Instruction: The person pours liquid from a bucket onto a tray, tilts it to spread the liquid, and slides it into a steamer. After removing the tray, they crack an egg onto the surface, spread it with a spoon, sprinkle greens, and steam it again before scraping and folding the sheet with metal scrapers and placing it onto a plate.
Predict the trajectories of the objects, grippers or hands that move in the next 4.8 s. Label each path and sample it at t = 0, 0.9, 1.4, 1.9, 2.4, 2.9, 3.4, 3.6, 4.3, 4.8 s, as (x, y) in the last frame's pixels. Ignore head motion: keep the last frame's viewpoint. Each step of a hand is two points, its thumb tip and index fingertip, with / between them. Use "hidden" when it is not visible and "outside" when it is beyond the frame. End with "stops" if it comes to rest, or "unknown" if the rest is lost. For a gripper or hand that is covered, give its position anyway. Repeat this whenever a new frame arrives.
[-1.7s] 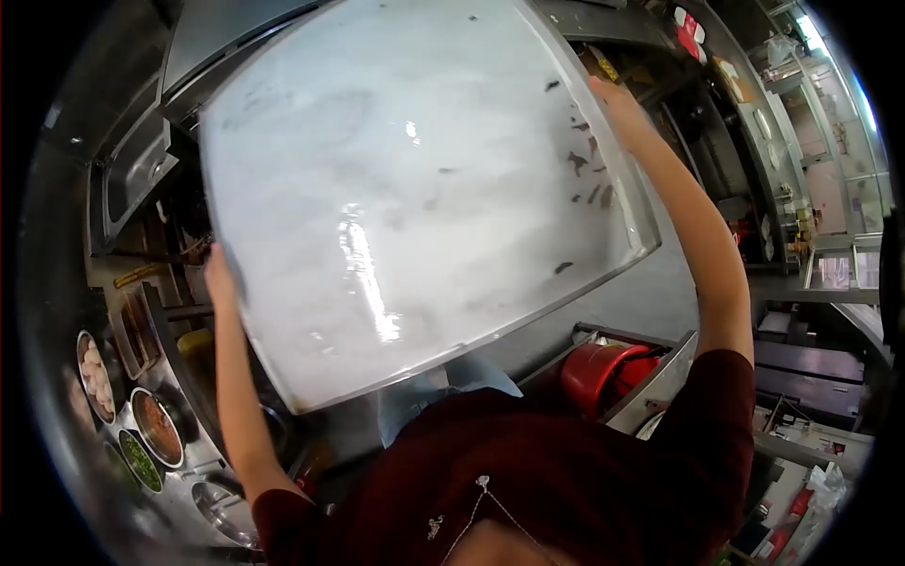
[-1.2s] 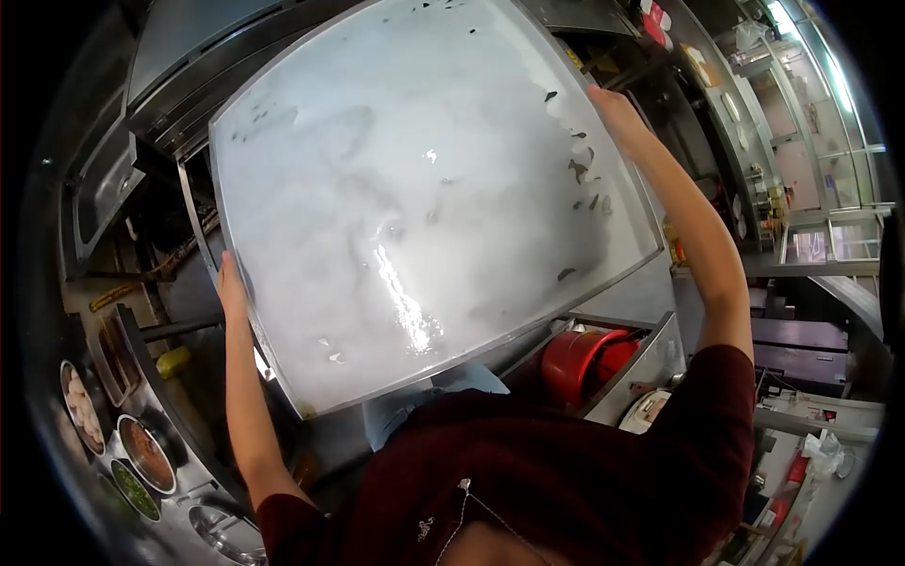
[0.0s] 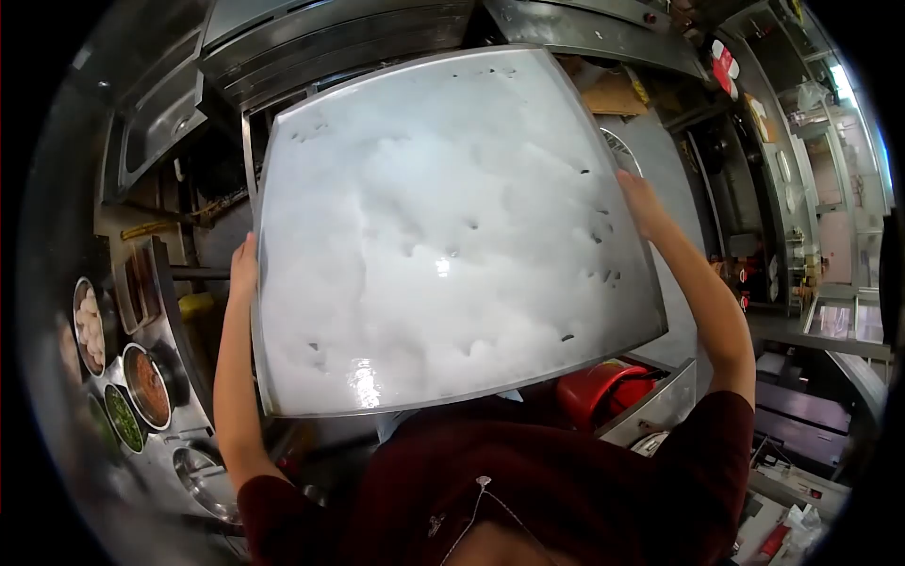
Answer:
large square metal tray: (445, 226) (468, 245) (441, 189) (377, 148) (392, 143) (409, 198) (437, 255) (438, 250) (439, 242) (454, 229)
left hand: (254, 232)/(266, 241) (276, 236)/(287, 245) (210, 185)/(218, 185) (140, 155)/(158, 164) (115, 107)/(136, 128) (142, 145)/(157, 168) (222, 209)/(225, 231) (215, 204)/(224, 224) (183, 193)/(196, 213) (181, 209)/(197, 232)
right hand: (622, 170)/(611, 179) (642, 190)/(637, 197) (639, 176)/(623, 183) (611, 146)/(592, 150) (604, 151)/(585, 154) (600, 178)/(584, 183) (601, 222)/(589, 230) (604, 218)/(590, 225) (602, 211)/(587, 216) (618, 193)/(603, 195)

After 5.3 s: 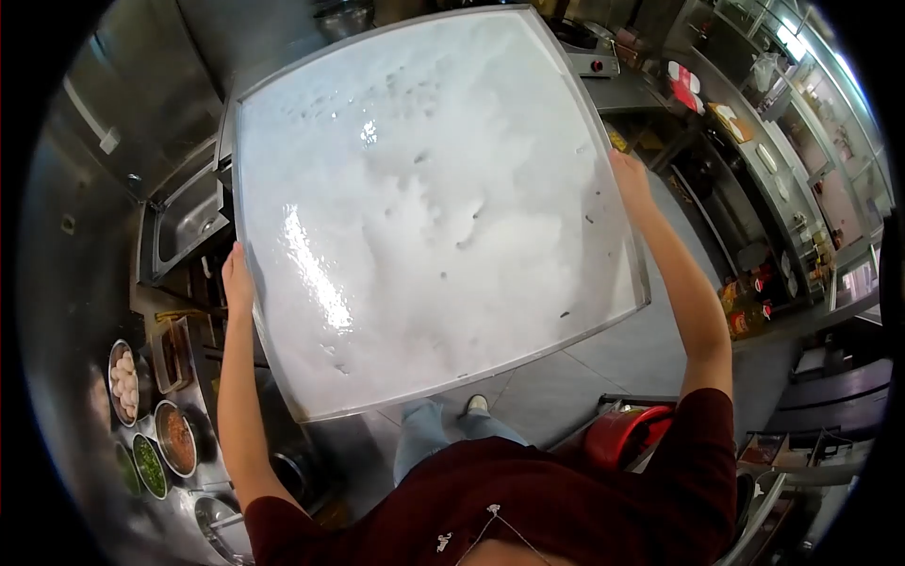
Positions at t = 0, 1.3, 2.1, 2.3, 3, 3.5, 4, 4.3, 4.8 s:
large square metal tray: (427, 207) (486, 290) (441, 246) (415, 237) (423, 215) (460, 222) (477, 214) (470, 220) (422, 187)
left hand: (235, 244)/(249, 245) (314, 302)/(323, 311) (258, 247)/(265, 250) (227, 230)/(232, 235) (230, 229)/(237, 231) (291, 248)/(299, 254) (315, 235)/(326, 239) (308, 245)/(319, 248) (282, 239)/(297, 241)
right hand: (613, 153)/(603, 162) (608, 179)/(606, 191) (602, 141)/(594, 151) (585, 141)/(576, 149) (588, 87)/(583, 93) (614, 108)/(611, 121) (661, 115)/(658, 123) (653, 130)/(650, 136) (612, 92)/(614, 98)

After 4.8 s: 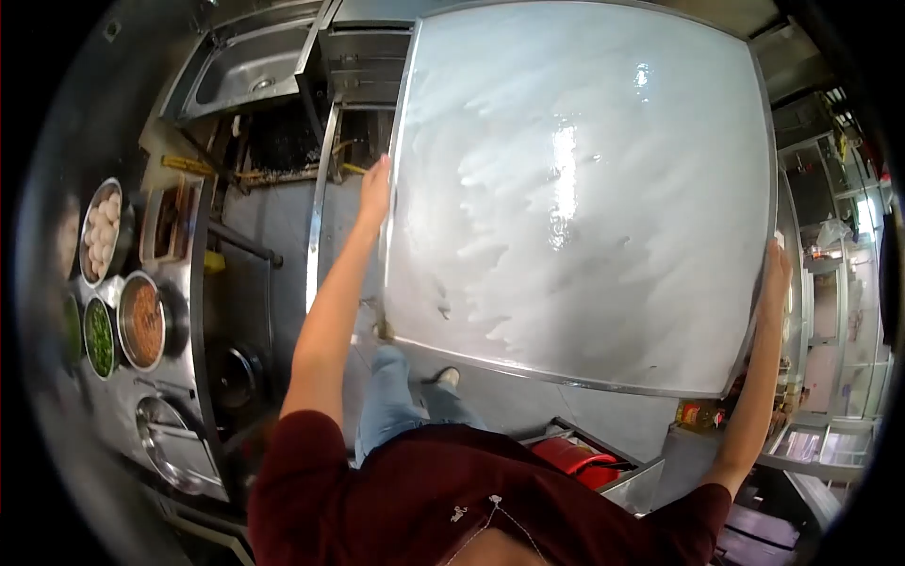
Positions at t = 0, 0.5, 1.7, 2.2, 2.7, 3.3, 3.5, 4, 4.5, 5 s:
large square metal tray: (583, 194) (535, 194) (424, 229) (414, 238) (422, 226) stops
egg: hidden hidden hidden hidden hidden (92, 257) (88, 259) (97, 268) (155, 311) (183, 273)
left hand: (388, 153)/(397, 160) (348, 170)/(360, 176) (278, 225)/(284, 243) (300, 226)/(300, 238) (198, 253)/(200, 248) (98, 247)/(94, 257) (91, 252)/(90, 264) (90, 274)/(95, 268) (148, 317)/(160, 316) (172, 316)/(166, 301)
right hand: (776, 240)/(767, 238) (733, 233)/(719, 242) (568, 249)/(561, 262) (544, 242)/(540, 253) (447, 202)/(450, 190) (259, 267)/(258, 254) (201, 261)/(198, 249) (87, 371)/(68, 373) (158, 318)/(146, 292) (185, 260)/(180, 267)

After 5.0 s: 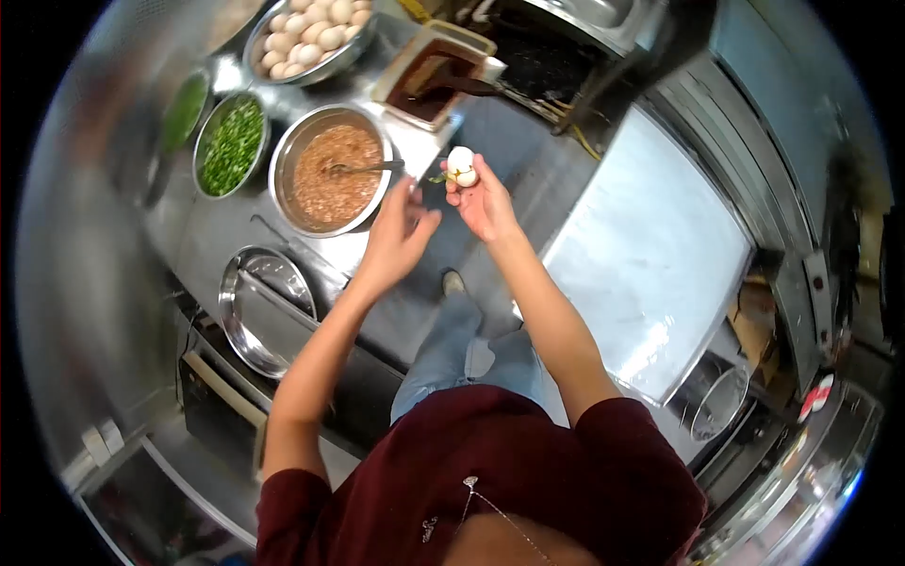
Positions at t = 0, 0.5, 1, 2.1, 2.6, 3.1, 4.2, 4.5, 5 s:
egg: (462, 167) (672, 293) (692, 331) hidden hidden hidden hidden hidden hidden
metal spoon: (362, 168) (362, 168) (362, 168) (362, 168) (342, 175) (552, 177) (623, 275) (678, 324) (682, 302)
left hand: (439, 221)/(428, 190) (664, 290)/(677, 285) (635, 274)/(634, 269) (423, 291)/(427, 285) (364, 265)/(373, 257) (405, 257)/(413, 256) (475, 369)/(477, 365) (467, 374)/(468, 371) (478, 381)/(480, 380)
right hand: (480, 158)/(457, 154) (674, 298)/(667, 287) (689, 334)/(694, 323) (632, 267)/(636, 249) (364, 174)/(366, 169) (567, 237)/(569, 237) (625, 305)/(628, 294) (663, 338)/(661, 337) (668, 322)/(669, 319)

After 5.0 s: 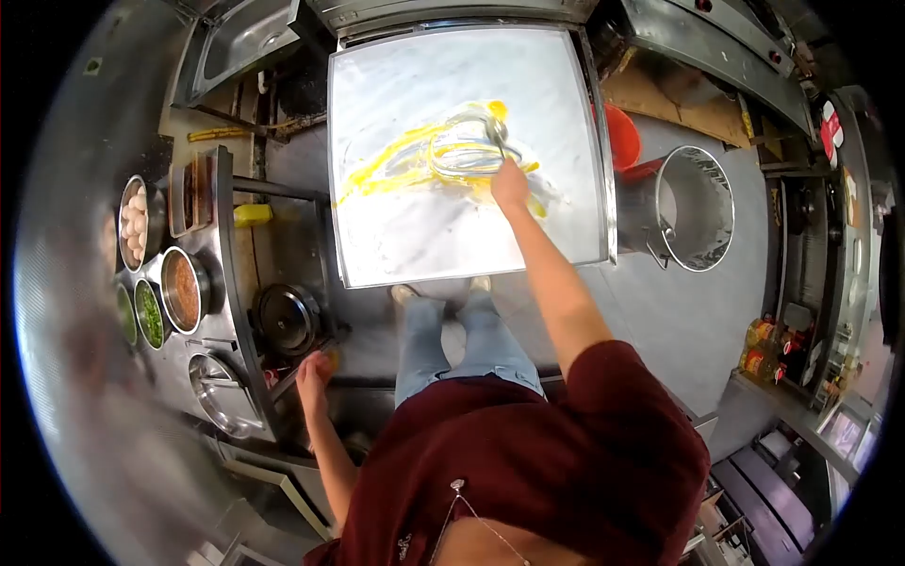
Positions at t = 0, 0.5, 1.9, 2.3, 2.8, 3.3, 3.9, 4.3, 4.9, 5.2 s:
metal spoon: (499, 141) (495, 171) (414, 195) (512, 147) (466, 194) (261, 207) (191, 282) stops
handful of chopped scallions: hidden hidden hidden hidden hidden hidden hidden (169, 298) (139, 230) (343, 121)
left hand: (312, 356)/(320, 354) (315, 356)/(323, 354) (332, 366)/(337, 368) (335, 378)/(341, 379) (326, 373)/(332, 374) (232, 360)/(240, 354) (160, 327)/(155, 329) (149, 324)/(148, 322) (105, 263)/(103, 255) (237, 143)/(240, 125)
right hand: (499, 173)/(503, 168) (498, 187)/(500, 187) (425, 223)/(426, 222) (504, 167)/(505, 170) (476, 225)/(471, 224) (277, 238)/(281, 237) (148, 296)/(145, 290) (150, 314)/(149, 314) (105, 243)/(108, 245) (286, 115)/(284, 111)

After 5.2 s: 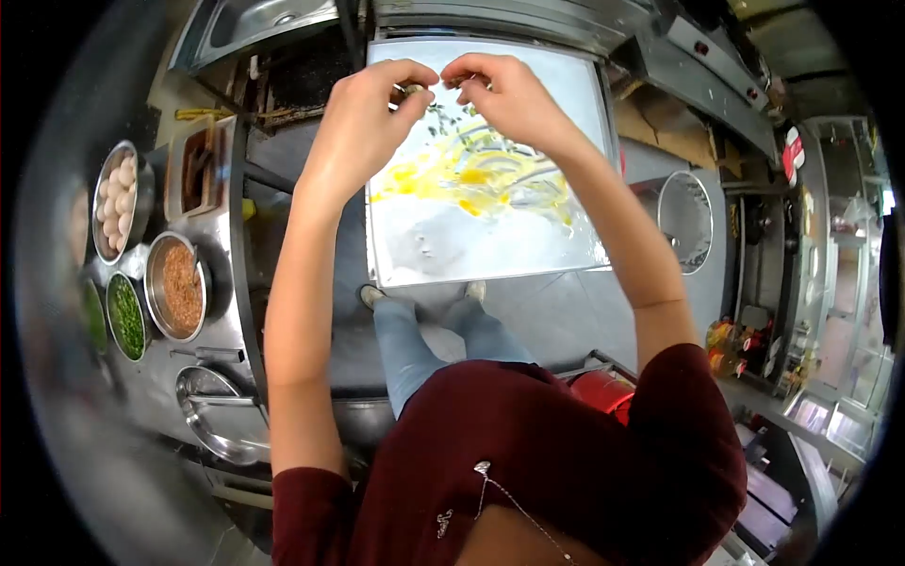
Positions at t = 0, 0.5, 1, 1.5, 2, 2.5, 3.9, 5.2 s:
large square metal tray: (488, 163) (488, 163) (488, 158) (486, 162) (490, 159) (501, 136) hidden hidden
handful of chopped scallions: (441, 108) (504, 171) (504, 171) (505, 164) (520, 160) (529, 145) hidden hidden
thin metal hook tool: (209, 354) (209, 354) hidden hidden hidden hidden hidden (255, 361)
left hand: (414, 90)/(418, 71) (487, 128)/(487, 117) (366, 211)/(357, 215) (361, 207)/(360, 223) (369, 198)/(374, 214) (357, 183)/(366, 192) (370, 217)/(379, 219) (286, 362)/(293, 369)
right hand: (460, 83)/(447, 78) (562, 155)/(554, 143) (627, 207)/(626, 210) (623, 201)/(613, 216) (632, 199)/(620, 214) (658, 205)/(644, 217) (585, 179)/(581, 178) (291, 342)/(298, 336)

